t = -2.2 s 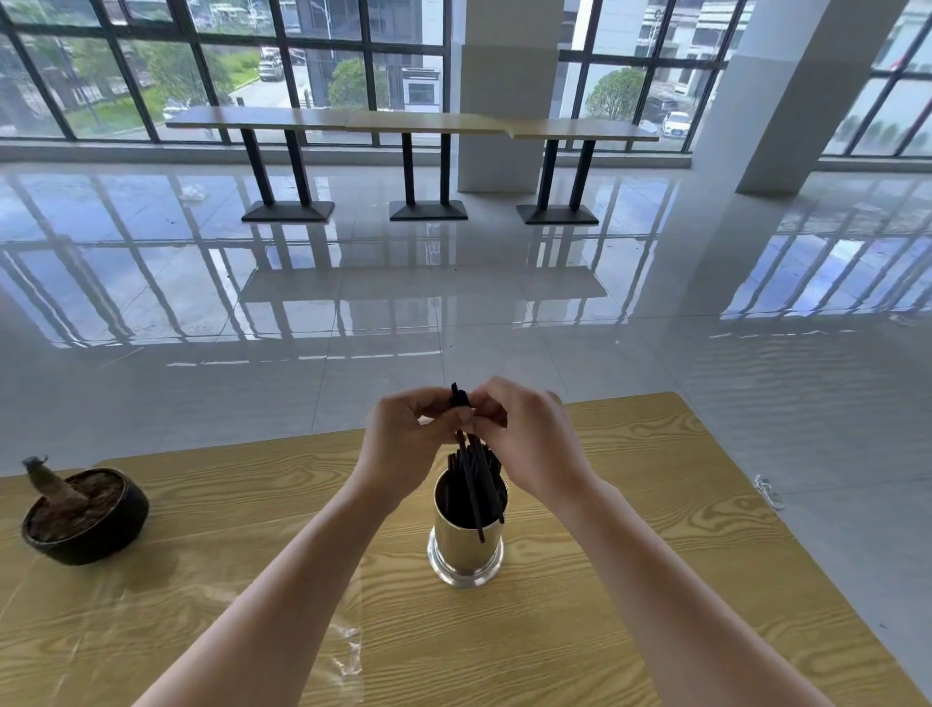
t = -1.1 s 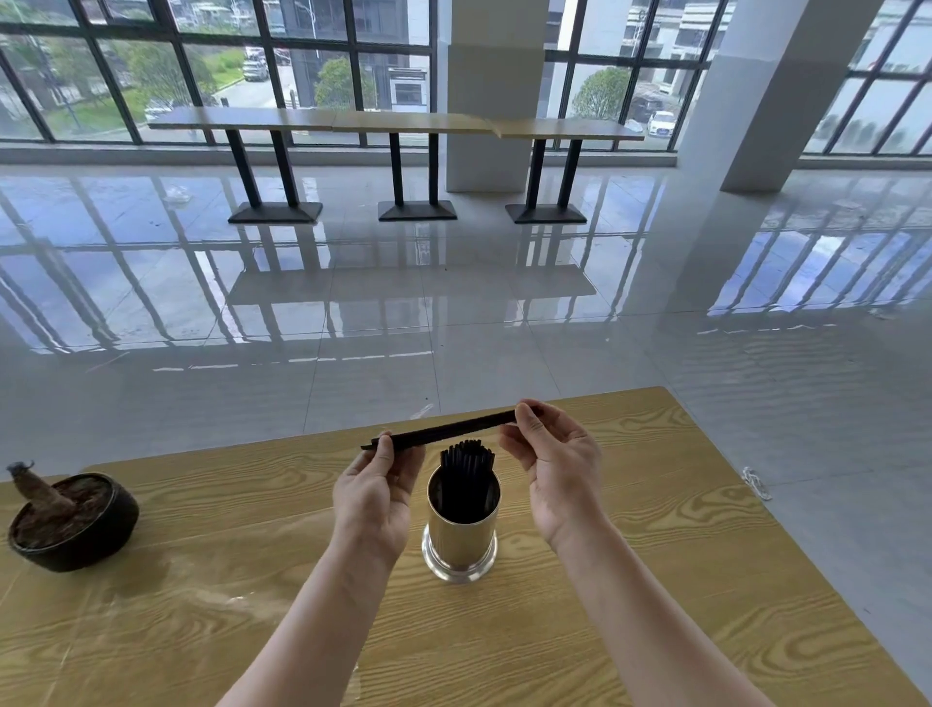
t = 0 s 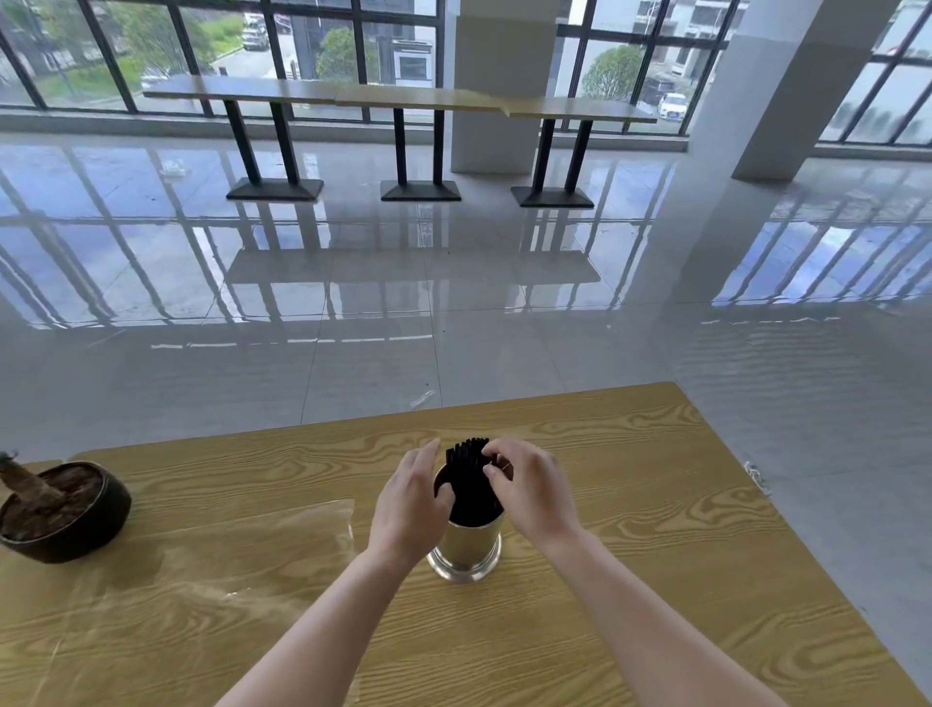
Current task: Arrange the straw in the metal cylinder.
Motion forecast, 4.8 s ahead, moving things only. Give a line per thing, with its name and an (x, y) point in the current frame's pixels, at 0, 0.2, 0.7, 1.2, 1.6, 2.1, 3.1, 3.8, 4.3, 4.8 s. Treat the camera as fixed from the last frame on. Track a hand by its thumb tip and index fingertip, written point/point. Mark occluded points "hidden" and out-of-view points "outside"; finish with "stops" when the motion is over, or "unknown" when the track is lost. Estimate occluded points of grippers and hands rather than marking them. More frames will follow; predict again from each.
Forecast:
small bunch of black straws: hidden hidden hidden hidden hidden (478, 433) (461, 440) (433, 387) (458, 401) (501, 415)
left hand: (444, 481)/(434, 437) (447, 485)/(438, 436) (448, 471)/(443, 431) (455, 442)/(460, 436) (461, 442)/(470, 441) (458, 428)/(458, 424) (470, 417)/(467, 414) (407, 349)/(403, 343) (376, 412)/(375, 414) (413, 476)/(409, 473)
right hand: (488, 466)/(484, 450) (490, 475)/(486, 452) (493, 430)/(489, 415) (477, 431)/(473, 430) (476, 430)/(475, 432) (485, 407)/(483, 408) (478, 401)/(480, 403) (502, 439)/(500, 431) (519, 395)/(508, 394) (544, 376)/(540, 375)

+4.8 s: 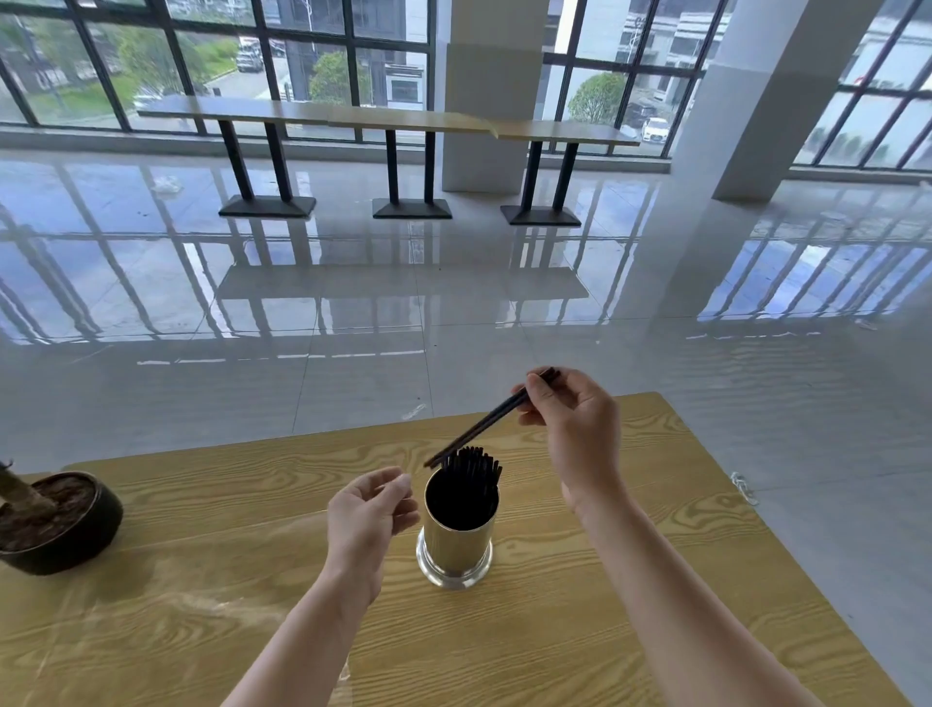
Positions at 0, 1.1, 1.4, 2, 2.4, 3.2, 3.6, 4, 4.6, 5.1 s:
small bunch of black straws: hidden hidden hidden hidden (464, 447) (450, 440) (405, 404) (405, 417) (427, 413) (438, 415)
left hand: (406, 480)/(403, 478) (440, 494)/(454, 442) (439, 491)/(460, 445) (436, 494)/(454, 446) (437, 492)/(457, 446) (466, 410)/(468, 415) (390, 369)/(391, 363) (396, 380)/(398, 375) (434, 379)/(432, 371) (439, 373)/(443, 373)
right hand: (531, 381)/(527, 380) (493, 430)/(487, 422) (472, 439)/(473, 456) (471, 440)/(464, 450) (475, 420)/(471, 426) (455, 389)/(451, 382) (460, 421)/(450, 419) (453, 441)/(448, 451) (458, 354)/(454, 360) (456, 343)/(447, 337)

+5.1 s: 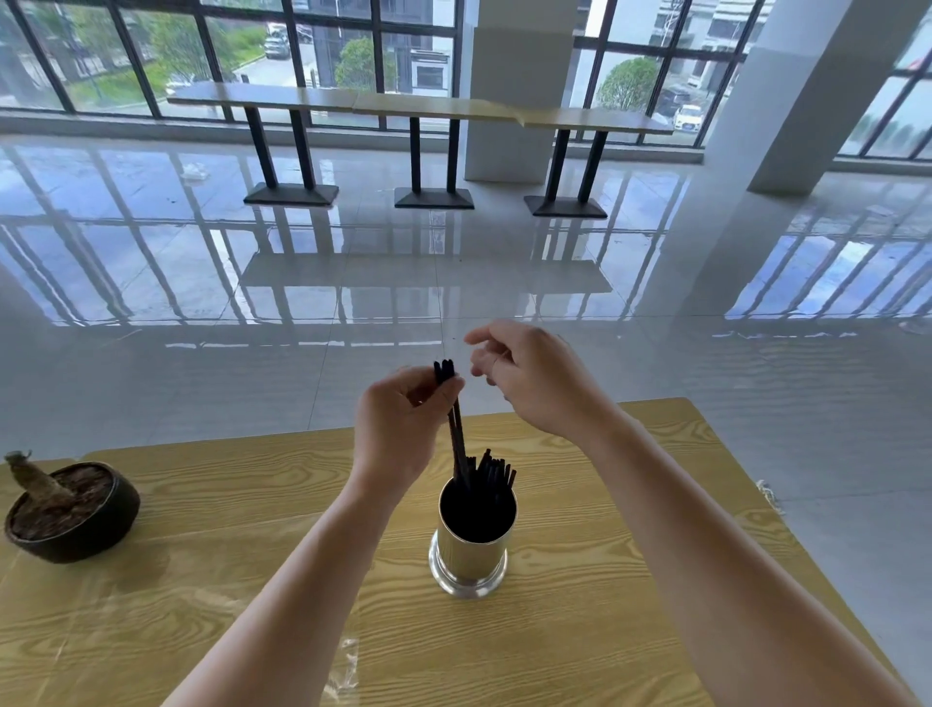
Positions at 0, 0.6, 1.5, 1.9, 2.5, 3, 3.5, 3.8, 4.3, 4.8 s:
small bunch of black straws: (456, 426) (439, 405) (506, 449) (497, 465) hidden hidden hidden hidden hidden hidden
left hand: (459, 380)/(462, 380) (371, 392)/(371, 399) (484, 476)/(475, 450) (494, 488)/(495, 468) (457, 487)/(466, 460) (469, 494)/(488, 430) (449, 500)/(469, 446) (446, 498)/(445, 442) (485, 507)/(449, 462) (463, 490)/(456, 465)
right hand: (477, 349)/(468, 341) (516, 409)/(512, 395) (520, 416)/(518, 407) (493, 436)/(494, 428) (521, 424)/(517, 413) (494, 465)/(494, 443) (493, 480)/(494, 460) (505, 472)/(506, 443) (501, 483)/(495, 470) (466, 533)/(470, 510)

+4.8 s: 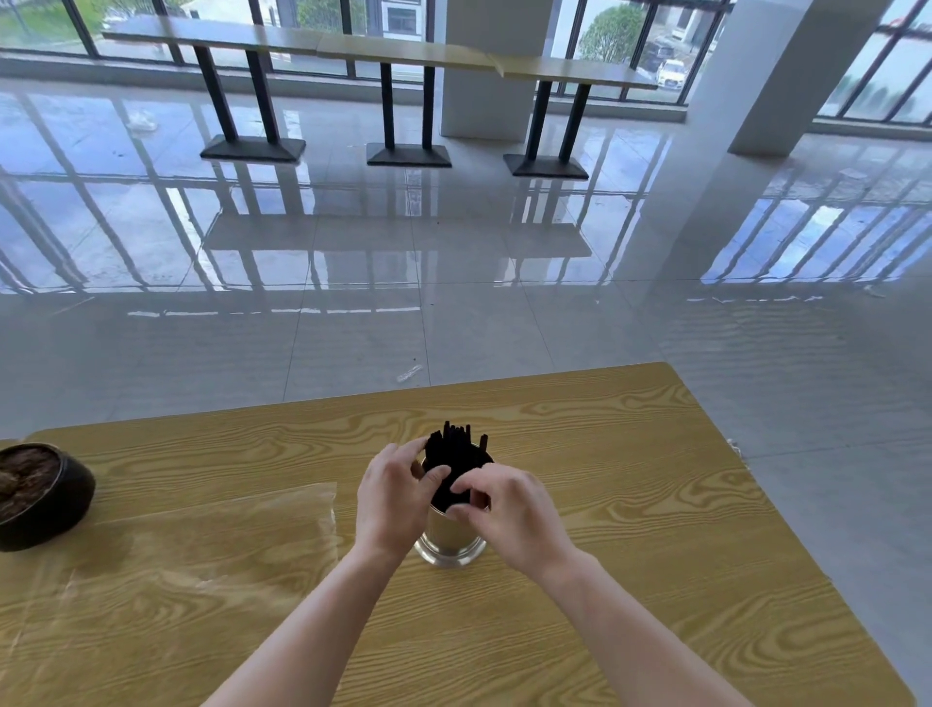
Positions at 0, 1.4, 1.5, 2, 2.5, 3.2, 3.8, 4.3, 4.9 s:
left hand: (443, 464)/(435, 439) (450, 453)/(444, 454) (451, 449)/(438, 442) (454, 477)/(430, 419) (443, 471)/(406, 428) (443, 480)/(406, 434) (448, 481)/(416, 438) (381, 494)/(351, 441) (203, 665)/(169, 621)
right hand: (447, 508)/(451, 485) (462, 442)/(470, 466) (461, 444)/(468, 455) (463, 448)/(462, 402) (453, 455)/(451, 409) (467, 469)/(489, 423) (472, 474)/(485, 433) (487, 453)/(487, 423) (333, 578)/(330, 544)

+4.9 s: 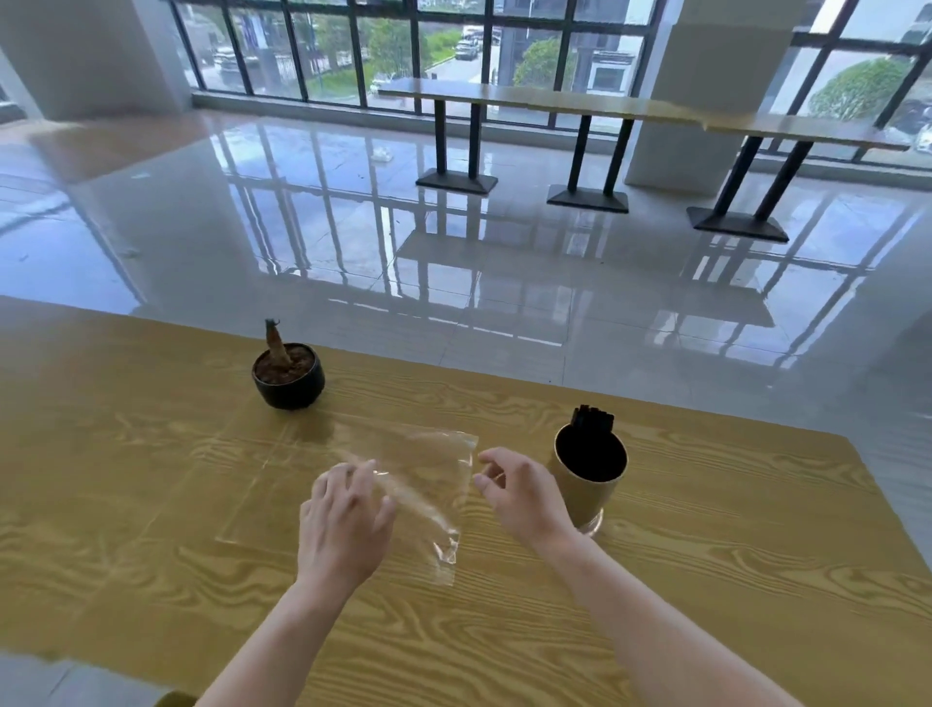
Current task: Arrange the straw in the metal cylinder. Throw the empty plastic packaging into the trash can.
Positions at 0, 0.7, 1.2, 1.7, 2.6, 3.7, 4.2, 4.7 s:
clear plastic bag: (357, 488) (359, 495) (369, 504) (379, 505) (291, 484) (137, 517) outside outside
left hand: (386, 496)/(370, 464) (301, 551)/(297, 515) (311, 559)/(297, 524) (357, 557)/(364, 523) (211, 504)/(258, 535) (75, 630)/(60, 628) outside outside
right hand: (478, 476)/(479, 456) (439, 516)/(460, 525) (449, 515)/(455, 507) (397, 461)/(395, 434) (307, 518)/(320, 520) (187, 543)/(166, 502) outside outside

